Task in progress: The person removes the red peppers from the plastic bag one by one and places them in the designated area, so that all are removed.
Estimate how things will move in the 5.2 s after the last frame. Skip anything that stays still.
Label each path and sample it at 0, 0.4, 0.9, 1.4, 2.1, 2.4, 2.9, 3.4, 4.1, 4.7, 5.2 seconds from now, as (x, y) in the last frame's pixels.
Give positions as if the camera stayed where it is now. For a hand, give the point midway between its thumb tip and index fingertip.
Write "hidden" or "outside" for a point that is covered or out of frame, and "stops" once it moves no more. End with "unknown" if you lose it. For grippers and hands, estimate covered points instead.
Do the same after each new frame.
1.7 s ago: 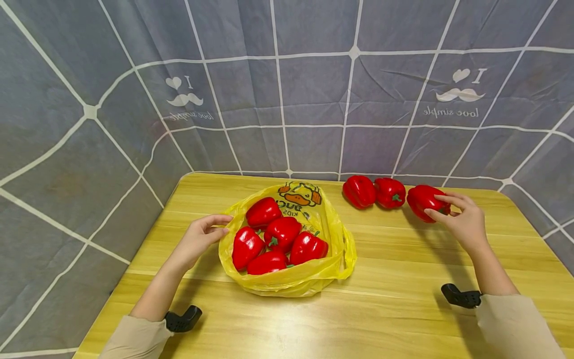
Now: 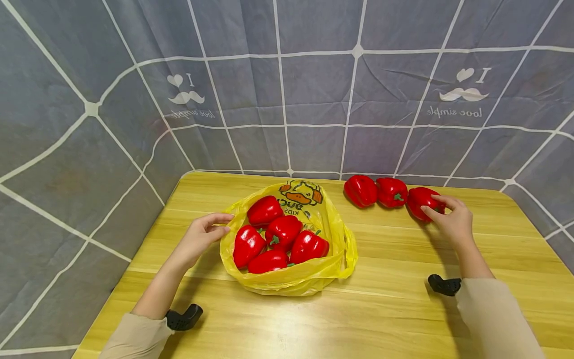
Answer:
red bell pepper: (424, 204) (423, 202) (422, 198) stops
right hand: (427, 201) (425, 197) (423, 192) (422, 188) (421, 186) (422, 187) (423, 187) (410, 187) (378, 195) (349, 211) (330, 222)

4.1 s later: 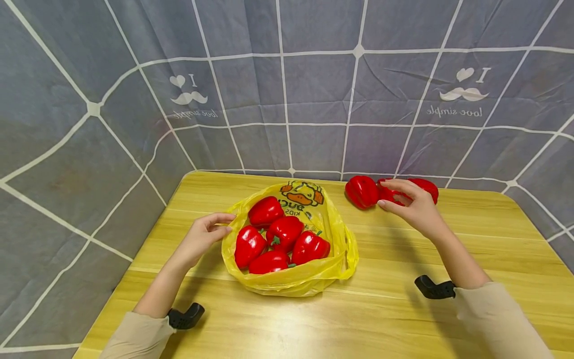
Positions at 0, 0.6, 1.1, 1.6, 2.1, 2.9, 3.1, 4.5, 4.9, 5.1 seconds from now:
right hand: (379, 194) (351, 210) (331, 222) (313, 235) (308, 242) (305, 247) stops

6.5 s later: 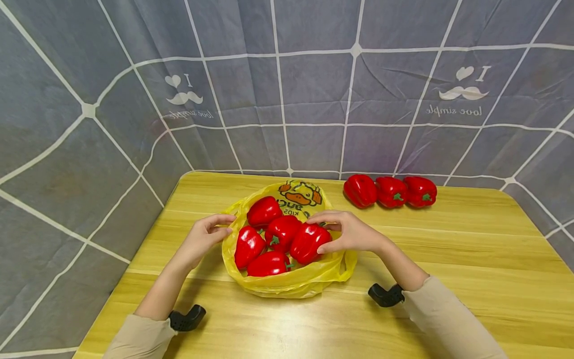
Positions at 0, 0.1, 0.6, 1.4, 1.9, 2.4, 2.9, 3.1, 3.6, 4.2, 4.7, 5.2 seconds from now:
red bell pepper: (309, 243) (310, 242) (313, 237) (324, 226) (336, 222) (349, 218) (368, 219) (373, 219) (379, 225) (379, 228) (377, 227) (373, 222)
right hand: (310, 237) (310, 236) (314, 231) (328, 220) (340, 216) (355, 213) (375, 213) (379, 215) (385, 221) (384, 224) (381, 222) (377, 215)

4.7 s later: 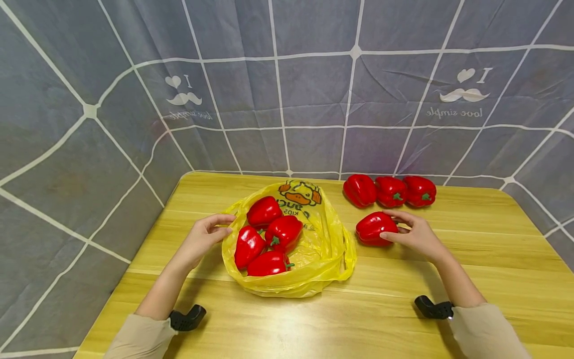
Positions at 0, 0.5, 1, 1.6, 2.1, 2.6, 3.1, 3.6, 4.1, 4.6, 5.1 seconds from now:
red bell pepper: (376, 228) (372, 223) (369, 221) stops
right hand: (380, 223) (376, 216) (374, 212) (373, 210) (373, 209) (373, 208) (376, 203) (371, 201) (360, 203) (348, 201) (334, 199)

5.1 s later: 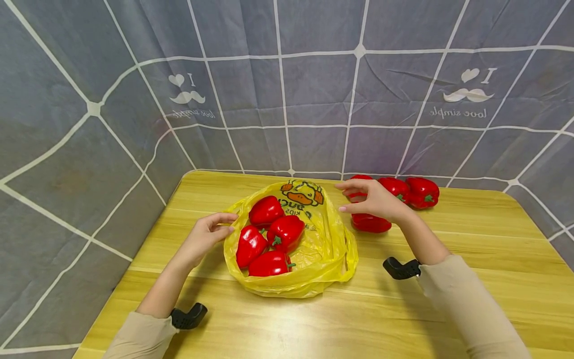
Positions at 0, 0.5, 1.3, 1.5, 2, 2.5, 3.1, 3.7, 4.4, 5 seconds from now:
right hand: (336, 199) (319, 202) (296, 206) (292, 208) (285, 219) (283, 228) (286, 231) (289, 232) stops

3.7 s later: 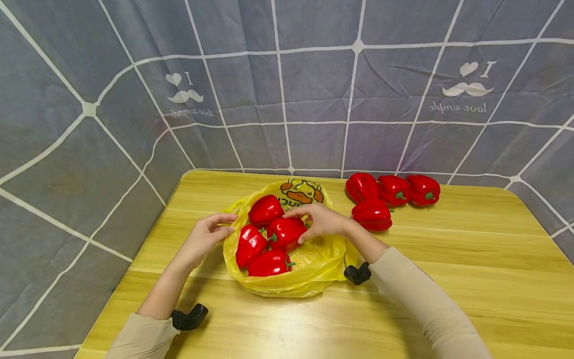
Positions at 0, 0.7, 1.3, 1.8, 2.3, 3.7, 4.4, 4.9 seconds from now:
red bell pepper: (286, 232) (287, 232) (290, 233) (295, 233) (300, 230) (333, 218) (360, 215) (372, 214)
right hand: (288, 231) (287, 232) (290, 231) (296, 230) (302, 227) (338, 216) (366, 213) (380, 213)

